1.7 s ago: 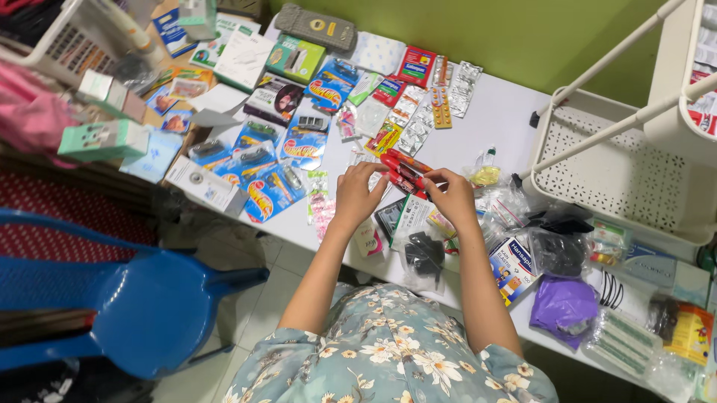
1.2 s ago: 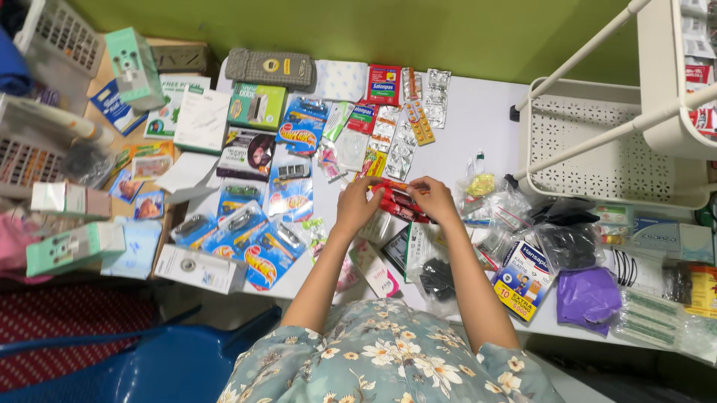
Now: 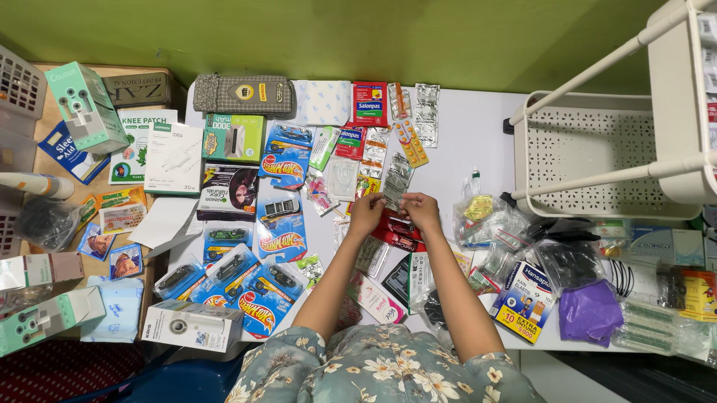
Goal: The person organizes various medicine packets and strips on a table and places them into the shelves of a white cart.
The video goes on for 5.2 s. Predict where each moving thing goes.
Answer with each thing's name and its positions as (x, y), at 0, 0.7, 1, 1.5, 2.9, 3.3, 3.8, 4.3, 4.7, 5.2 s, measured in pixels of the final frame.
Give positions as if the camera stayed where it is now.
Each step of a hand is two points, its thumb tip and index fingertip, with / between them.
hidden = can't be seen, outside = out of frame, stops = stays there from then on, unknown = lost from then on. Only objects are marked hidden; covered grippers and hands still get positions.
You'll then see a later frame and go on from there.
silver foil medicine strip with black print: (395, 181) (402, 188) (404, 199) (427, 223) (645, 345) outside outside outside outside outside
left hand: (384, 200)/(381, 195) (383, 216)/(384, 210) (387, 218)/(387, 211) (405, 239)/(407, 233) (610, 356)/(604, 350) (686, 350)/(677, 343) outside outside outside outside
right hand: (404, 203)/(403, 198) (406, 214)/(407, 213) (413, 225)/(410, 224) (436, 247)/(435, 242) (654, 373)/(661, 370) outside outside outside outside outside

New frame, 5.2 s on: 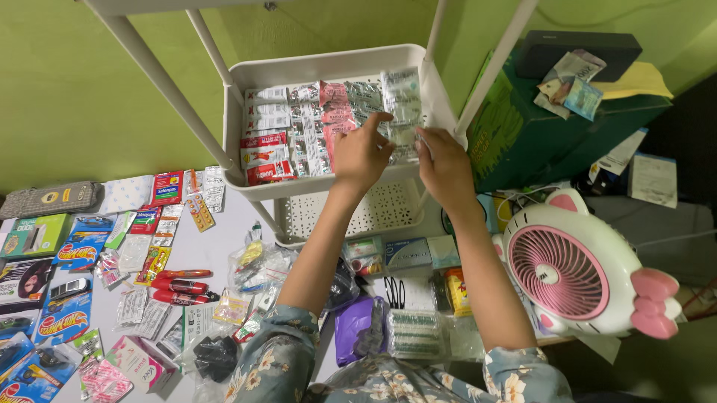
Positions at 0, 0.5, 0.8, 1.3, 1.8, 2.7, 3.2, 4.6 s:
silver foil medicine strip with black print: (403, 112) (398, 134) (400, 134) (399, 133) (399, 133) (390, 130) (390, 130) hidden
left hand: (392, 145)/(389, 119) (394, 159)/(392, 137) (397, 160)/(393, 147) (388, 146)/(383, 154) (392, 148)/(391, 151) (344, 217)/(344, 206) (262, 271)/(261, 261) (173, 253)/(172, 243)
right hand: (420, 142)/(416, 129) (413, 145)/(419, 161) (415, 144)/(422, 163) (414, 144)/(421, 165) (416, 145)/(421, 164) (367, 206)/(367, 197) (277, 260)/(276, 254) (194, 232)/(197, 229)

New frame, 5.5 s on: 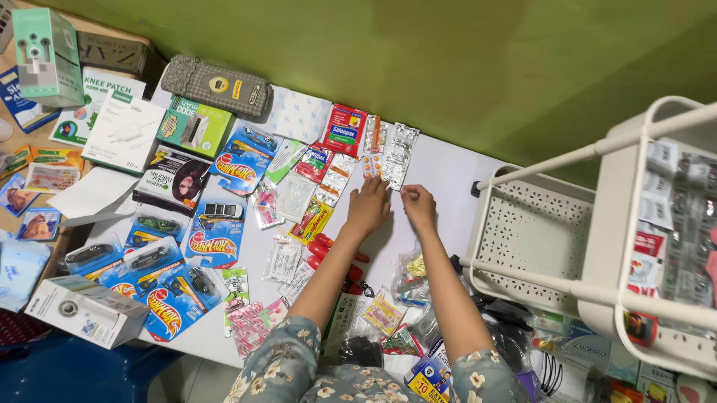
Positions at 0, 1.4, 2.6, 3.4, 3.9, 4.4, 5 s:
greenish foil Meprolut medicine strip: (398, 154) (394, 173) (377, 267) (420, 355) outside outside outside
left hand: (388, 207)/(386, 182) (378, 197)/(375, 191) (363, 308)/(364, 300) outside/(408, 392) outside outside outside
right hand: (403, 192)/(404, 191) (400, 208)/(402, 209) (398, 311)/(405, 302) outside outside outside outside

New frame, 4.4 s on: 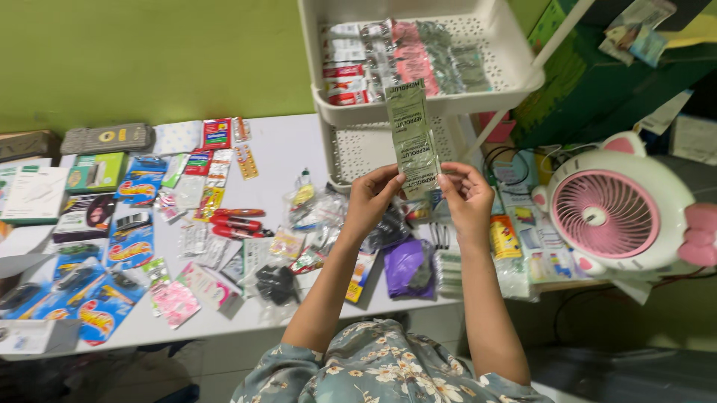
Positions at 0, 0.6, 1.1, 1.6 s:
greenish foil Meprolut medicine strip: (413, 139) (493, 58) (514, 28) (504, 49)
left hand: (402, 178)/(408, 167) (483, 96)/(471, 70) (497, 68)/(490, 27) (487, 84)/(481, 29)
right hand: (440, 178)/(444, 167) (518, 113)/(522, 95) (536, 77)/(536, 64) (527, 77)/(531, 73)

